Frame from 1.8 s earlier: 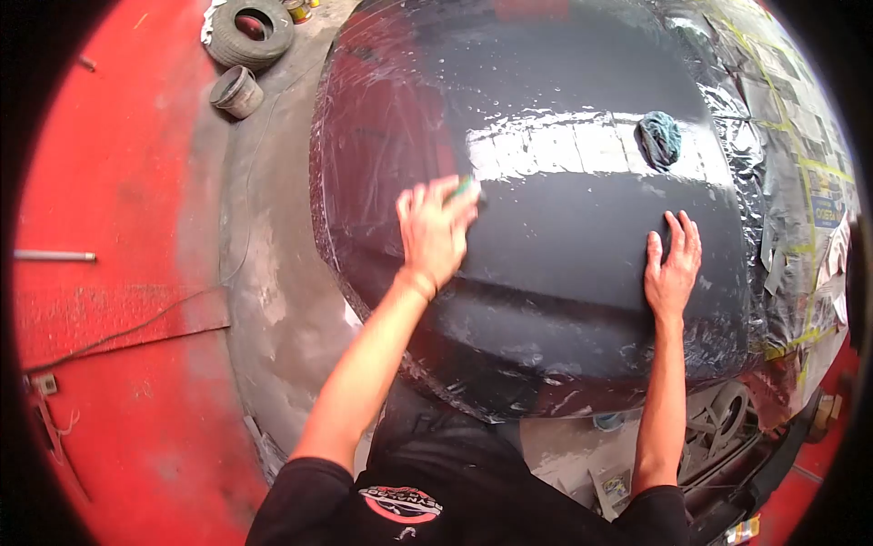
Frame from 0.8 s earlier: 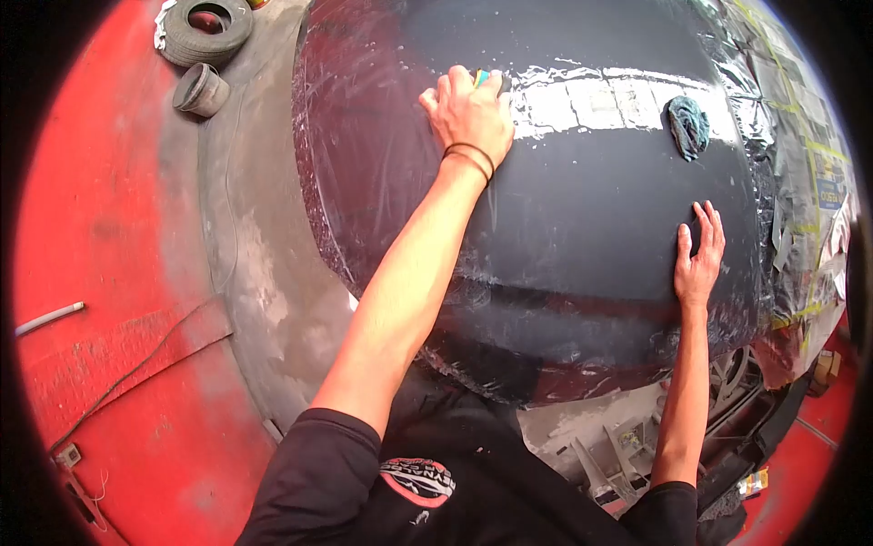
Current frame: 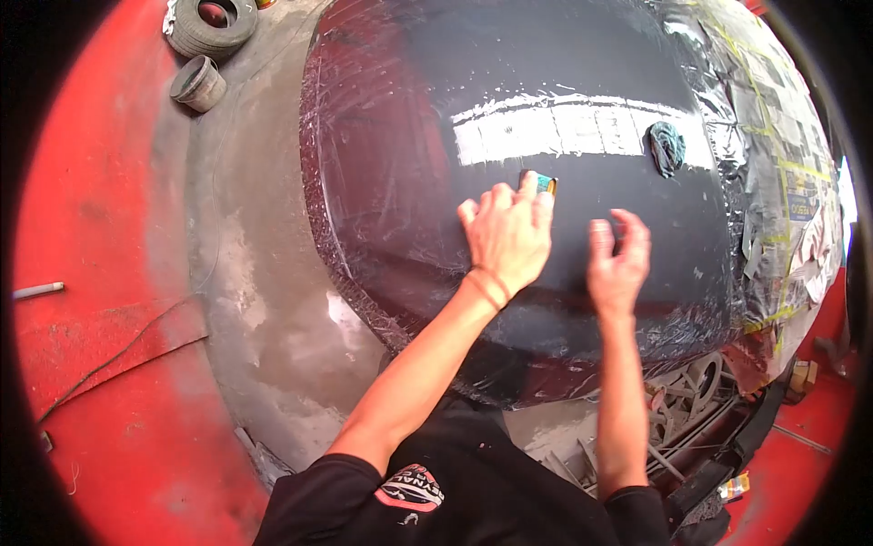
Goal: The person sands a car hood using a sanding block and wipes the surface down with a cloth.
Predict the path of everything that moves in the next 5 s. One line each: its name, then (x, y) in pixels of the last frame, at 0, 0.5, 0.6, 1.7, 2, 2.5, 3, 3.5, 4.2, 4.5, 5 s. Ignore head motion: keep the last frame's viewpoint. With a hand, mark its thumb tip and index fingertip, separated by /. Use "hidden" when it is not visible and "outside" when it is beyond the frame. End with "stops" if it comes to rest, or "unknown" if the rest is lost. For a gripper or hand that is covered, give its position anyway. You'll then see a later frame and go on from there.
green and yellow sanding block: (540, 186) (507, 221) (505, 205) (457, 71) (484, 82) (461, 137) (453, 133) (450, 110) (472, 91) (472, 116) (491, 89)
left hand: (540, 204)/(525, 177) (354, 172)/(336, 154) (358, 175)/(341, 157) (356, 175)/(340, 159) (370, 155)/(355, 143) (360, 170)/(343, 156) (354, 173)/(340, 156) (313, 106)/(303, 101) stops
right hand: (601, 224)/(620, 210) (504, 239)/(512, 213) (497, 222)/(502, 196) (468, 94)/(466, 83) (484, 103)/(485, 87) (453, 152)/(451, 132) (450, 154)/(453, 135) (443, 134)/(445, 111) (465, 116)/(465, 98) (463, 132)/(459, 113) (474, 106)/(474, 89)

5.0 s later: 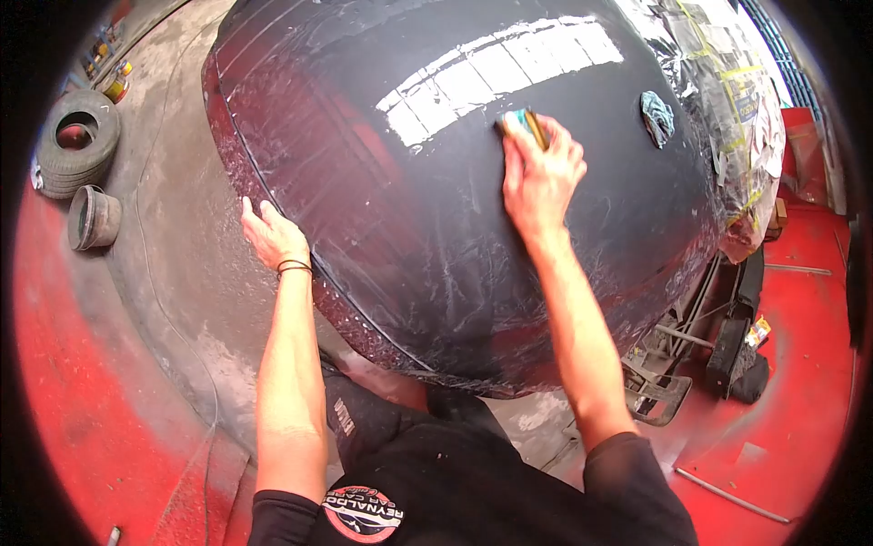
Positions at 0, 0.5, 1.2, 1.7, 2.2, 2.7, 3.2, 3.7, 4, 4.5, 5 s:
green and yellow sanding block: (524, 128) (493, 210) (479, 103) (500, 139) (526, 181) (509, 160) (424, 114) (348, 133) (368, 215) (328, 209) (323, 225)
left hand: (263, 201)/(244, 198) (264, 201)/(245, 198) (262, 202)/(244, 198) (263, 202)/(244, 198) (262, 201)/(244, 199) (263, 201)/(244, 199) (265, 202)/(245, 199) (266, 204)/(244, 201) (267, 203)/(242, 201) (277, 241)/(253, 230) (277, 241)/(252, 229)
right hand: (508, 152)/(504, 133) (516, 212)/(486, 199) (509, 125)/(476, 113) (509, 166)/(491, 146) (516, 191)/(509, 163) (504, 184)/(495, 159) (437, 141)/(416, 125) (370, 163)/(340, 148) (379, 225)/(345, 214) (344, 226)/(314, 217) (341, 244)/(313, 235)

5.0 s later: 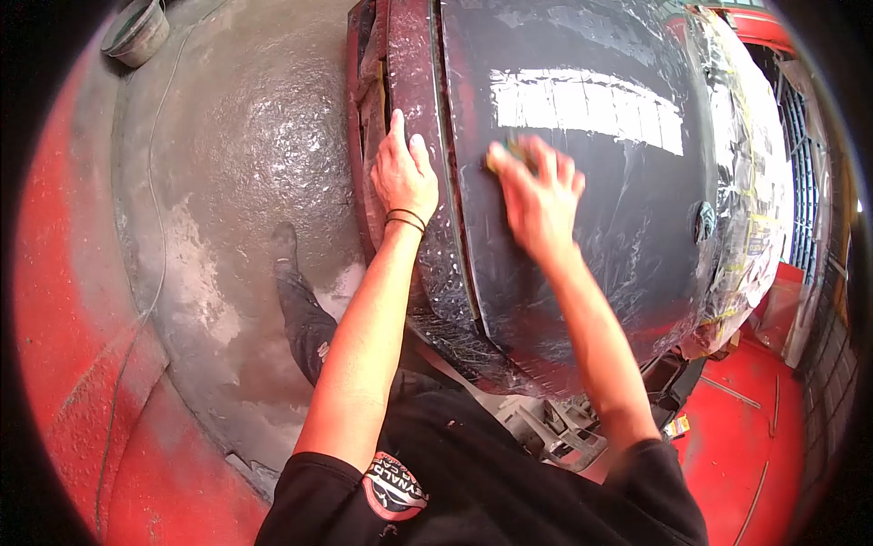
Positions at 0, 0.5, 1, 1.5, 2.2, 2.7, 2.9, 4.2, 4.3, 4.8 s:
green and yellow sanding block: (509, 156) (487, 170) (472, 122) (487, 196) (479, 109) (496, 225) (516, 273) (566, 170) (562, 125) (521, 54)
right hand: (509, 181)/(497, 158) (489, 201)/(474, 173) (483, 145)/(462, 121) (488, 211)/(467, 184) (498, 153)/(470, 126) (510, 259)/(488, 233) (530, 296)/(510, 274) (549, 183)/(555, 155) (550, 146)/(554, 120) (515, 73)/(513, 51)

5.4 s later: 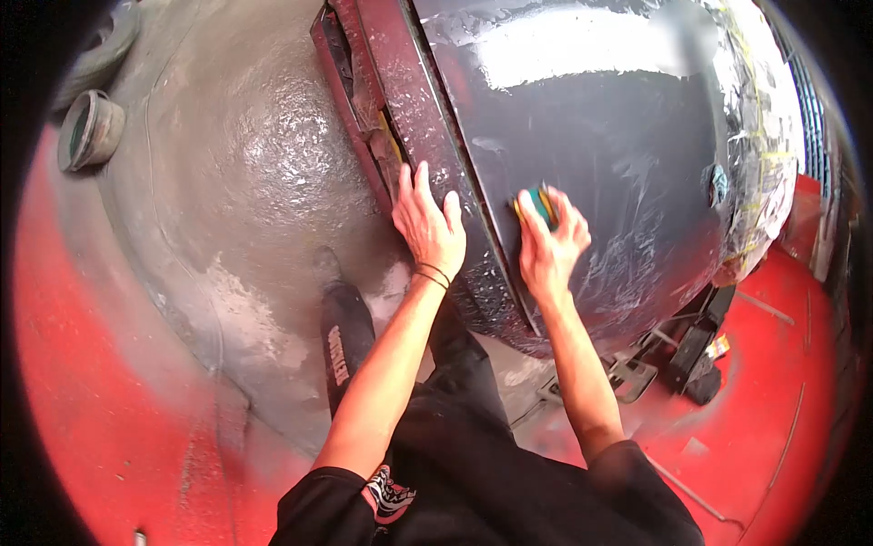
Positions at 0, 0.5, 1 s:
green and yellow sanding block: (536, 206) (550, 242) (598, 223)
left hand: (452, 192)/(420, 162) (504, 94)/(484, 38) (507, 115)/(479, 36)
right hand: (526, 218)/(520, 193) (533, 238)/(541, 216) (581, 228)/(597, 209)

